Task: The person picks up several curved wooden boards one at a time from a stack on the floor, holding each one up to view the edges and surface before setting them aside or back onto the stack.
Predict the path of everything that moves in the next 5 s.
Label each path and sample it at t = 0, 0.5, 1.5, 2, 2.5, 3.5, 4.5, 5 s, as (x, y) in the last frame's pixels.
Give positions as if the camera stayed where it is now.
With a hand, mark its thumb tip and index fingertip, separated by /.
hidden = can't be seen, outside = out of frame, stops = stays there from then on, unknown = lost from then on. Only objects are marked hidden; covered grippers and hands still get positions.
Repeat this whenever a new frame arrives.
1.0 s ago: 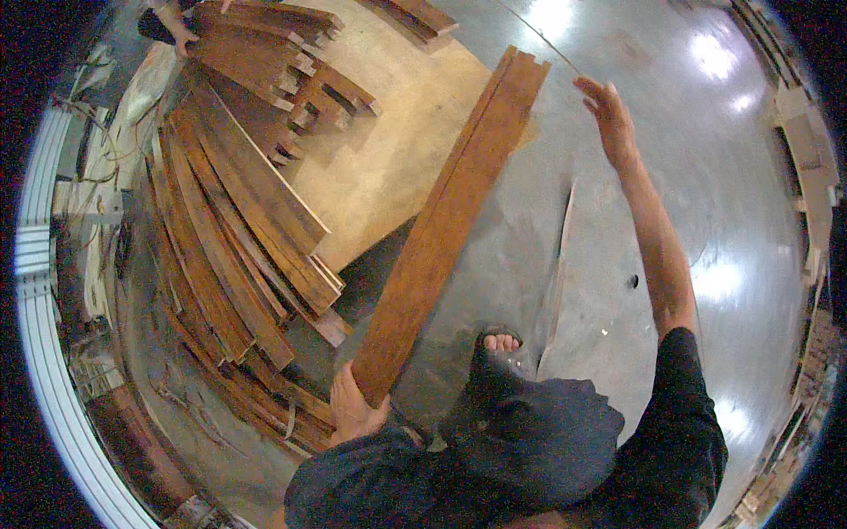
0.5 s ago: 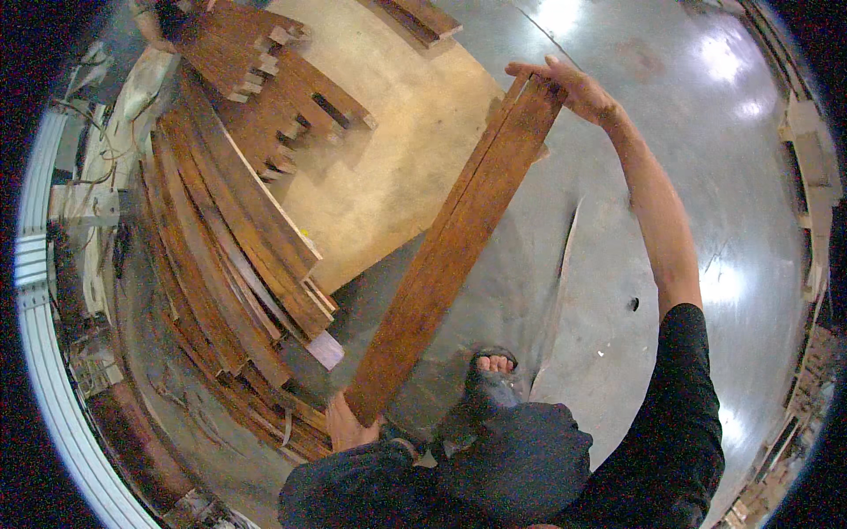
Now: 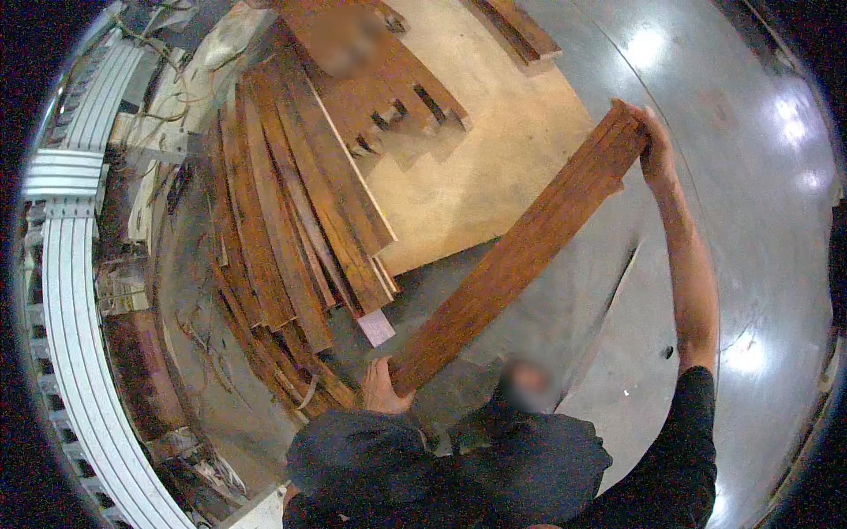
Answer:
bundle of long brown wooden boards: (519, 251) (510, 269) outside outside outside outside (499, 0) (401, 89)
left hand: (416, 386)/(395, 354) (410, 404)/(389, 358) (497, 210)/(451, 122) (513, 192)/(432, 89) (509, 203)/(446, 100) (522, 201)/(452, 93) (467, 257)/(424, 140) (276, 476)/(285, 305)
right hand: (659, 117)/(635, 110) (547, 274)/(501, 263) (683, 22)/outside (588, 29)/outside (598, 41)/outside (598, 22)/outside unknown

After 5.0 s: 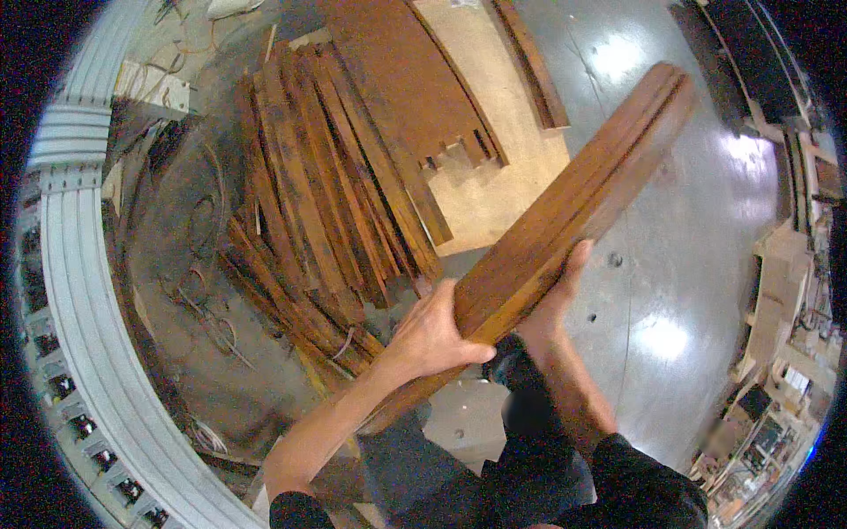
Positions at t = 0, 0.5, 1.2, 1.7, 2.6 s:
bundle of long brown wooden boards: (549, 241) (618, 385) (720, 176) (746, 111) outside
left hand: (490, 351)/(460, 286) (564, 521)/(513, 469) (748, 304)/(680, 282) (792, 171)/(750, 167) (729, 20)/(701, 40)
right hand: (591, 246)/(528, 227) (654, 393)/(588, 382) (743, 161)/(697, 172) (743, 61)/(710, 83) unknown

